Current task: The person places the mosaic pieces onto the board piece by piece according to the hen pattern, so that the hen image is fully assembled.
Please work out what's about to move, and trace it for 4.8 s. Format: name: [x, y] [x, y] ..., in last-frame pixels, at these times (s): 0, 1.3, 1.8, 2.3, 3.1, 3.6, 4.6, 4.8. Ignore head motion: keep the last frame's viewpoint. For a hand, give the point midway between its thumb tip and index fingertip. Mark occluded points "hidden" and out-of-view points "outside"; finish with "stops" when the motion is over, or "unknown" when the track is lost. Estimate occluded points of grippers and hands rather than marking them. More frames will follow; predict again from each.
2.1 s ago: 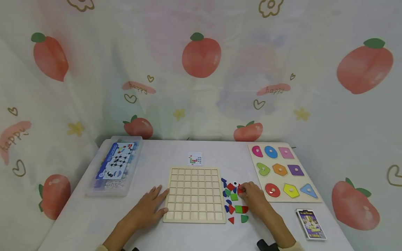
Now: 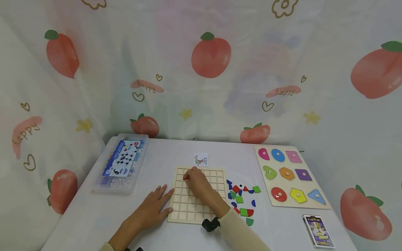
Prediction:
red triangle tile: [246, 189] [245, 187] [246, 185] [241, 179] [183, 180] [179, 183] stops
right hand: [193, 179] [250, 187] [253, 187] [248, 178] [192, 180] [186, 182] [191, 181] [205, 178]

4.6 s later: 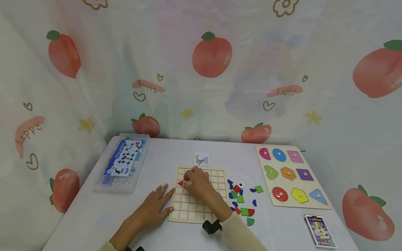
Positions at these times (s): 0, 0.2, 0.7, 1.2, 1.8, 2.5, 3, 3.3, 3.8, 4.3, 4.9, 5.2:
white eye tile with black dot: [241, 185] [241, 185] [241, 184] [241, 179] [241, 178] [209, 176] [189, 181] [188, 183] stops
right hand: [192, 180] [206, 177] [248, 184] [248, 180] [248, 179] [216, 177] [197, 182] [195, 183] [193, 183] [194, 182] [240, 176] [266, 187]

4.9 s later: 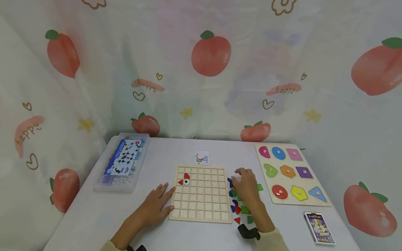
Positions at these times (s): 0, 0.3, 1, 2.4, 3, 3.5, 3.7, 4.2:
light green square tile: [259, 187] [259, 187] [248, 177] [194, 186] [185, 189] stops
right hand: [240, 175] [266, 185] [255, 178] [200, 184] [192, 190] [193, 190] [201, 188] [244, 195]

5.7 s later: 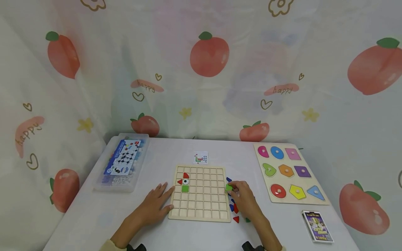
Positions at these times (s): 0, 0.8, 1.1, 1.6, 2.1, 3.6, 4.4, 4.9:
light green square tile: [229, 188] [189, 195] [184, 195] stops
dark green quarter-circle tile: [233, 192] [233, 192] [233, 192] [233, 192] hidden [237, 193] [189, 203] [185, 203]
right hand: [235, 187] [195, 194] [192, 197] [191, 197] [219, 191] [243, 193] [195, 203] [191, 204]

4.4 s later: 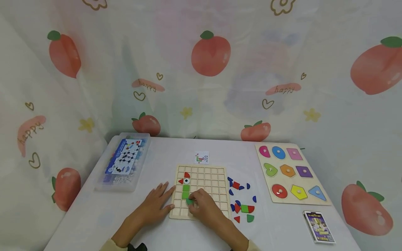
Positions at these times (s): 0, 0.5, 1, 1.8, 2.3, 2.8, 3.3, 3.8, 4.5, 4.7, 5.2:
red quarter-circle tile: [237, 208] [237, 208] [237, 208] [237, 208] [237, 208] [238, 208] [240, 199] [239, 199] [217, 193] [203, 195] [194, 195]
right hand: [196, 202] [192, 204] [191, 203] [216, 196] [247, 188] [242, 207] [246, 200] [244, 201] [222, 193] [208, 196] [199, 197]

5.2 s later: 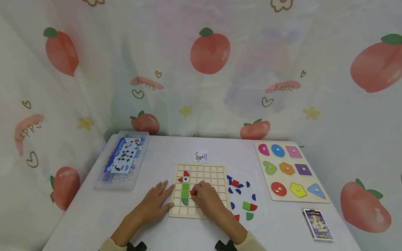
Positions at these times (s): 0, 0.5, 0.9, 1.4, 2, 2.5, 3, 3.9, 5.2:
red square tile: [236, 183] [236, 183] [236, 183] [235, 183] [238, 177] [235, 175] [214, 186] [200, 194] [200, 195]
right hand: [198, 196] [198, 194] [199, 194] [237, 180] [244, 177] [242, 176] [220, 186] [206, 195] [257, 205]

